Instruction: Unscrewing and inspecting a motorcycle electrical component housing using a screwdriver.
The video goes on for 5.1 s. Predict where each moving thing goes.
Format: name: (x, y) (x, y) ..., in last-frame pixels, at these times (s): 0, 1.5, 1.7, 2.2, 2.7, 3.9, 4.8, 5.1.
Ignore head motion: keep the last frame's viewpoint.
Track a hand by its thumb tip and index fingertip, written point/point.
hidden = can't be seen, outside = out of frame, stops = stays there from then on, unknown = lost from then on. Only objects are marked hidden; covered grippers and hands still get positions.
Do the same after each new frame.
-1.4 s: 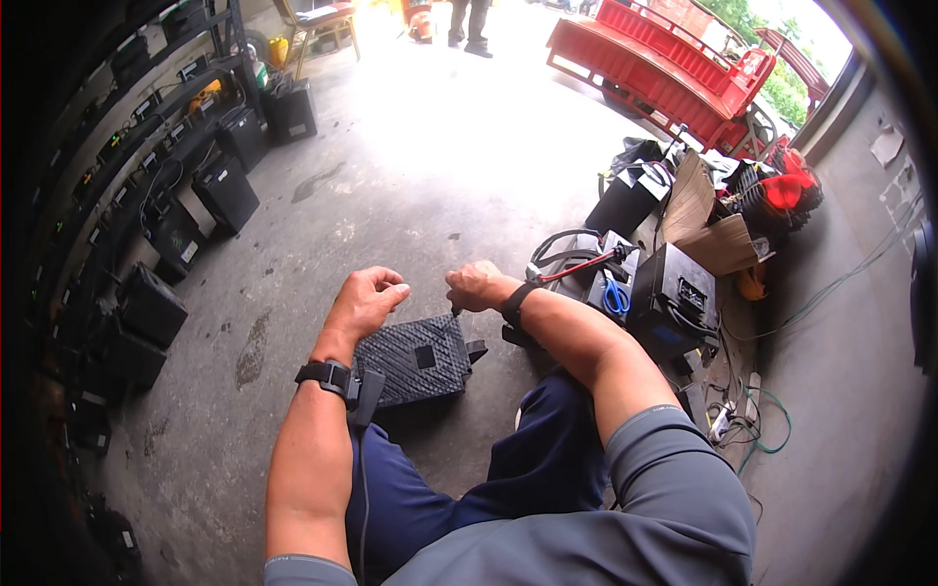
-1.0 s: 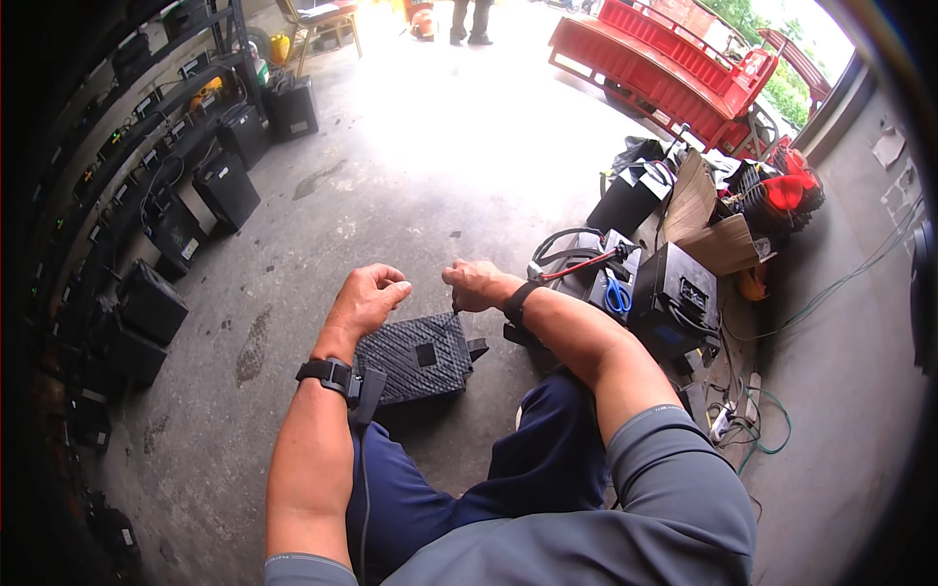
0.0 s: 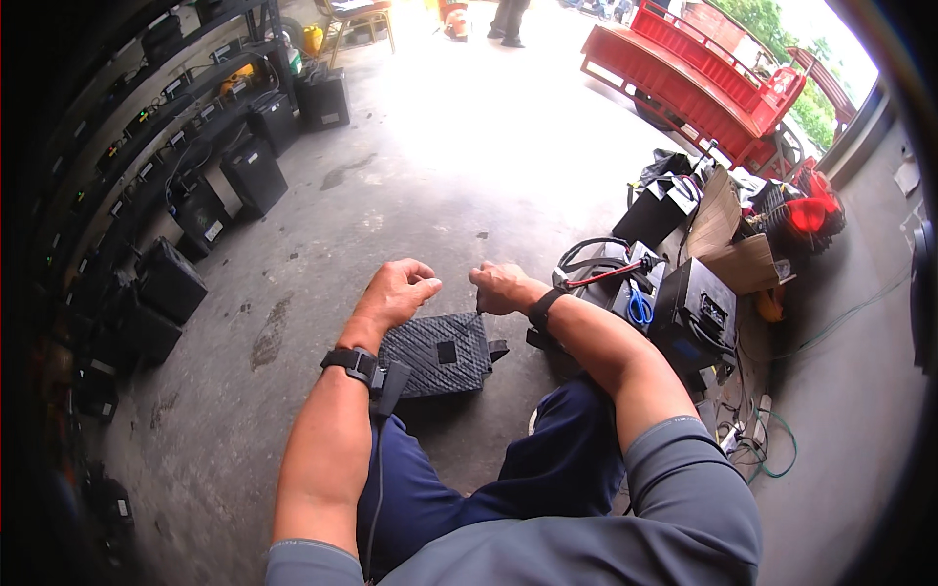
black-handled screwdriver: (479, 303) (480, 302) (481, 303) (480, 288) (493, 322) (486, 367) stops
right hand: (481, 291)/(482, 285) (480, 296)/(481, 280) (484, 293)/(484, 286) (485, 270)/(487, 263) (490, 290)/(494, 286) (497, 362)/(488, 350) (494, 364)/(490, 356) (488, 363)/(487, 356)

